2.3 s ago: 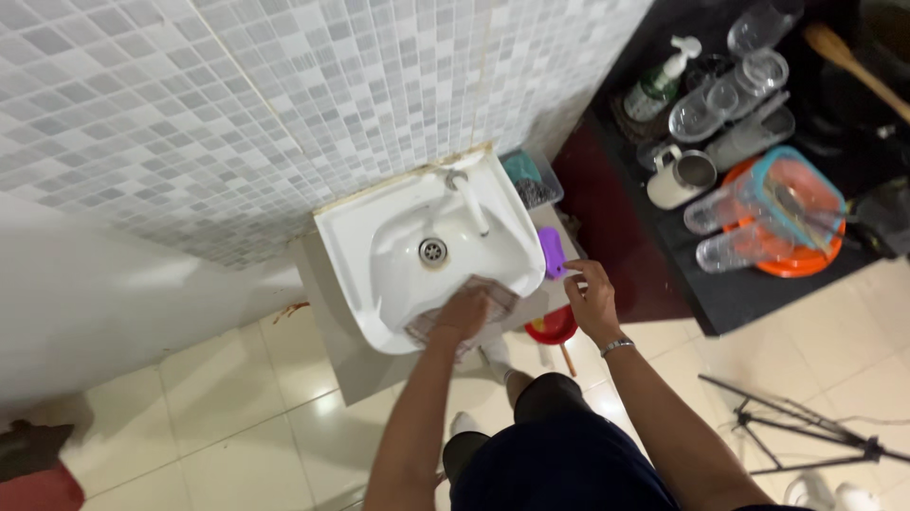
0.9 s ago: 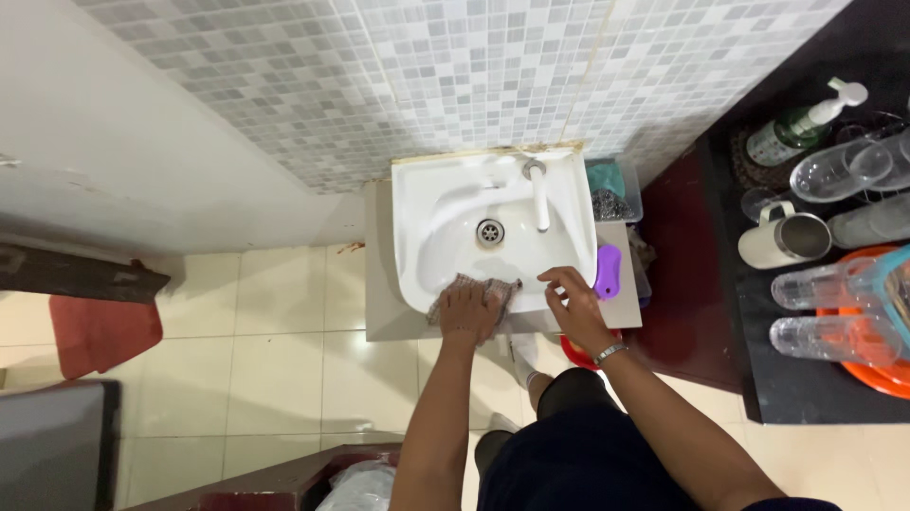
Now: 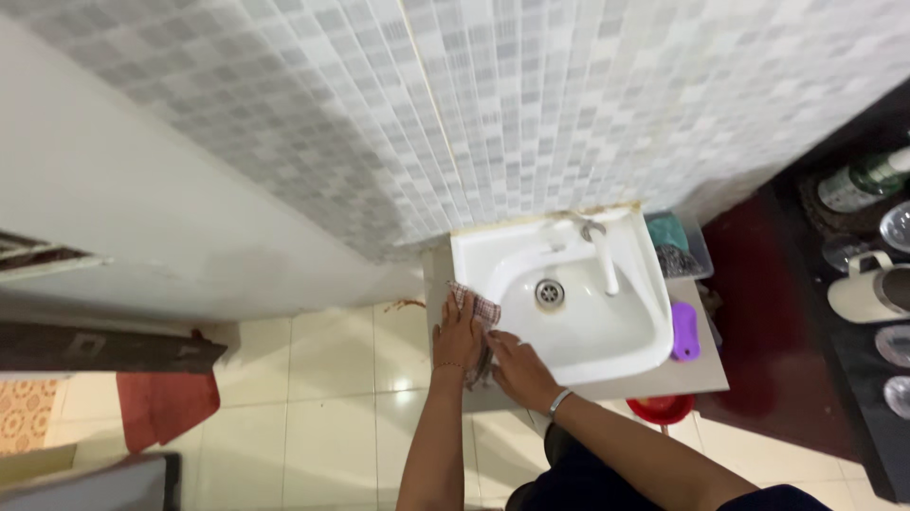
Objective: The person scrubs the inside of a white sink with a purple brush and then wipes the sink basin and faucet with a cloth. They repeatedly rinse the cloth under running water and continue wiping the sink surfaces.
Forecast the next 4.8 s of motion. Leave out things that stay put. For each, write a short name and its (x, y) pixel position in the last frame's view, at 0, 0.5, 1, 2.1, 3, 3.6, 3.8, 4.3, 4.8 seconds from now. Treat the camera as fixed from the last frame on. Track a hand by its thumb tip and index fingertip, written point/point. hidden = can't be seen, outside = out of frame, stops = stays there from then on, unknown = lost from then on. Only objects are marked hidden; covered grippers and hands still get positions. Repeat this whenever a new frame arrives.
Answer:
brown checked cloth: (472, 329) (452, 254) (448, 290) (542, 233) (453, 357) (534, 354) (588, 345) (568, 347) (479, 360)
left hand: (475, 319)/(467, 293) (414, 287)/(405, 270) (366, 303)/(375, 290) (440, 245)/(452, 241) (437, 306)/(450, 305) (487, 280)/(492, 273) (497, 275)/(501, 270) (487, 281)/(496, 275) (444, 333)/(465, 315)
right hand: (495, 369)/(486, 331) (446, 264)/(455, 227) (446, 311)/(459, 280) (574, 229)/(594, 253) (438, 353)/(469, 355) (542, 341)/(578, 377) (593, 335)/(635, 363) (562, 336)/(593, 327) (467, 357)/(480, 343)

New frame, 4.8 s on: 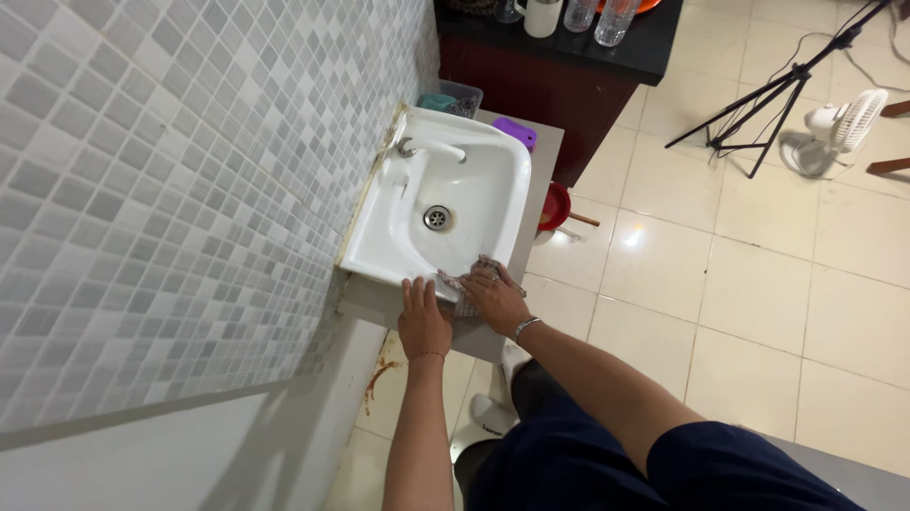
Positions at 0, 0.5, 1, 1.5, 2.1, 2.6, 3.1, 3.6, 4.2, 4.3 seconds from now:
brown checked cloth: (476, 287) (512, 240) (477, 187) (485, 224) (544, 148) (456, 100) (449, 99) (515, 147) (468, 268) (451, 270)
left hand: (438, 309)/(430, 282) (444, 270)/(441, 278) (464, 239)/(463, 249) (487, 250)/(474, 252) (511, 233)/(508, 251) (482, 166)/(474, 180) (485, 159)/(487, 173) (548, 253)/(514, 243) (528, 329)/(499, 333) (519, 330)/(492, 334)
right hand: (469, 297)/(462, 280) (506, 238)/(499, 207) (463, 194)/(453, 179) (474, 239)/(462, 227) (542, 163)/(519, 132) (453, 113)/(419, 99) (441, 114)/(410, 96) (514, 171)/(497, 155) (495, 296)/(462, 274) (478, 302)/(447, 279)

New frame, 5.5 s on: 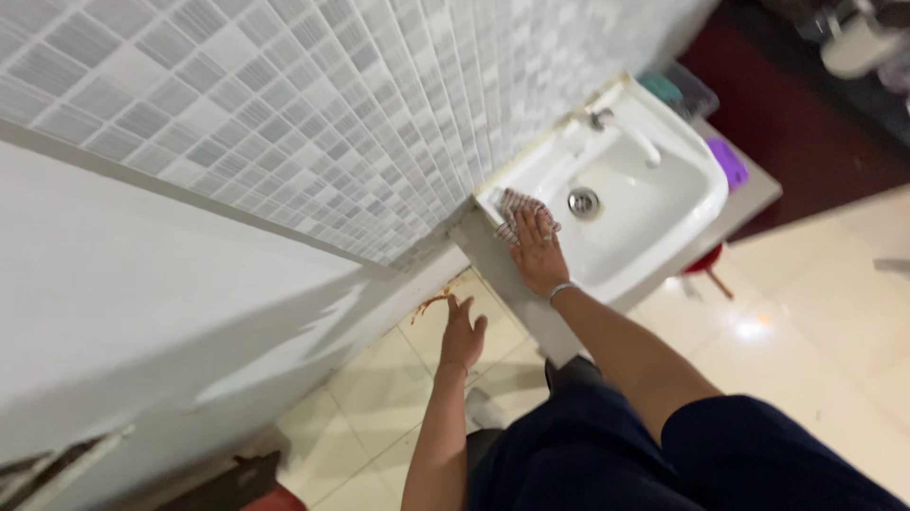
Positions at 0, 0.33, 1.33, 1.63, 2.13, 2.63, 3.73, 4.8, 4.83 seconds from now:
brown checked cloth: (523, 217) (562, 274) (590, 194) (606, 218) (588, 273) (630, 244) (581, 246) (620, 234) (631, 230)
left hand: (481, 321)/(468, 301) (472, 329)/(469, 313) (556, 173)/(569, 161) (557, 188)/(570, 173) (536, 196)/(541, 185) (540, 190)/(557, 161) (535, 185)/(553, 150) (543, 206)/(549, 172) (548, 213)/(550, 179)
right hand: (513, 252)/(521, 216) (549, 283)/(560, 265) (569, 183)/(594, 166) (587, 206)/(617, 192) (571, 270)/(616, 275) (632, 232)/(663, 247) (565, 247)/(586, 227) (616, 232)/(611, 220) (627, 232)/(621, 220)

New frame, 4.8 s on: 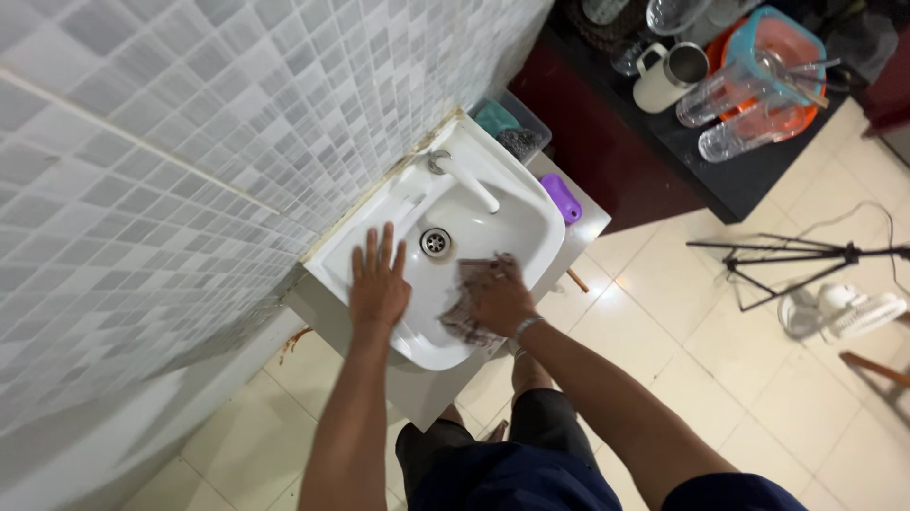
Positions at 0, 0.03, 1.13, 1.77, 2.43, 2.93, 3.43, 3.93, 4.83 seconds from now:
brown checked cloth: (479, 299) (489, 296) (536, 217) (479, 325) (386, 296) (395, 312) (384, 400) (364, 348) (406, 361)
left hand: (397, 279)/(402, 241) (403, 286)/(404, 248) (498, 336)/(469, 318) (488, 450)/(464, 442) (391, 380)/(371, 372) (381, 326)/(367, 315) (345, 397)/(347, 394) (311, 385)/(298, 364) (304, 375)/(310, 360)
right hand: (474, 300)/(471, 284) (484, 300)/(481, 283) (535, 234)/(523, 201) (501, 353)/(471, 332) (367, 307)/(358, 265) (391, 301)/(383, 270) (400, 384)/(410, 380) (359, 386)/(358, 355) (383, 372)/(393, 341)

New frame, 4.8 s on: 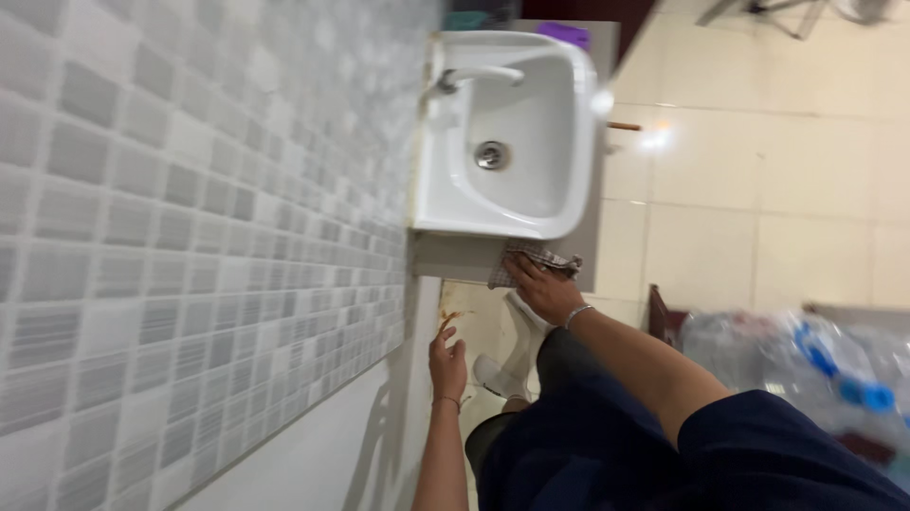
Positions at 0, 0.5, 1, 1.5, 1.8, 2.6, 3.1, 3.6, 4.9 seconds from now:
brown checked cloth: (530, 267) (579, 281) (587, 154) (583, 162) (593, 237) (623, 54) (611, 57) (683, 211) (515, 240)
left hand: (460, 343)/(454, 331) (510, 306)/(507, 294) (567, 219)/(562, 199) (572, 223)/(560, 188) (578, 242)/(563, 200) (588, 157)/(558, 153) (610, 161)/(580, 157) (678, 218)/(644, 235) (518, 266)/(501, 286)
right hand: (519, 290)/(508, 260) (568, 286)/(578, 250) (579, 149)/(584, 117) (581, 165)/(579, 124) (578, 253)/(569, 209) (615, 55)/(595, 27) (622, 73)/(589, 54) (656, 200)/(627, 212) (478, 216)/(455, 222)

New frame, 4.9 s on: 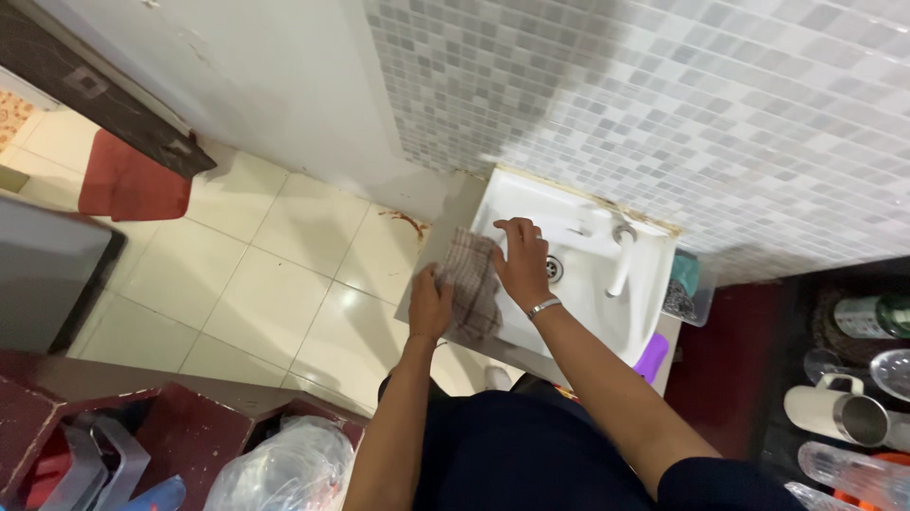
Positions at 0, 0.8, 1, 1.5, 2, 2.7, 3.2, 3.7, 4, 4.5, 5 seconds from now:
brown checked cloth: (469, 282) (464, 250) (456, 269) (505, 220) (539, 203) (459, 297) (517, 322) (581, 334) (537, 332) (558, 341) (644, 303)
left hand: (447, 282)/(434, 265) (341, 243)/(338, 229) (373, 232)/(374, 217) (408, 222)/(415, 209) (427, 212)/(436, 207) (440, 250)/(455, 256) (471, 243)/(480, 249) (486, 273)/(492, 275) (471, 280)/(480, 280) (473, 291)/(485, 284) (554, 310)/(557, 308)
right hand: (497, 252)/(496, 229) (465, 251)/(490, 224) (458, 281)/(475, 250) (516, 206)/(548, 211) (555, 194)/(591, 212) (456, 281)/(480, 307) (528, 323)/(562, 348) (585, 325)/(627, 344) (530, 312)/(540, 317) (548, 333)/(584, 321) (638, 296)/(652, 263)

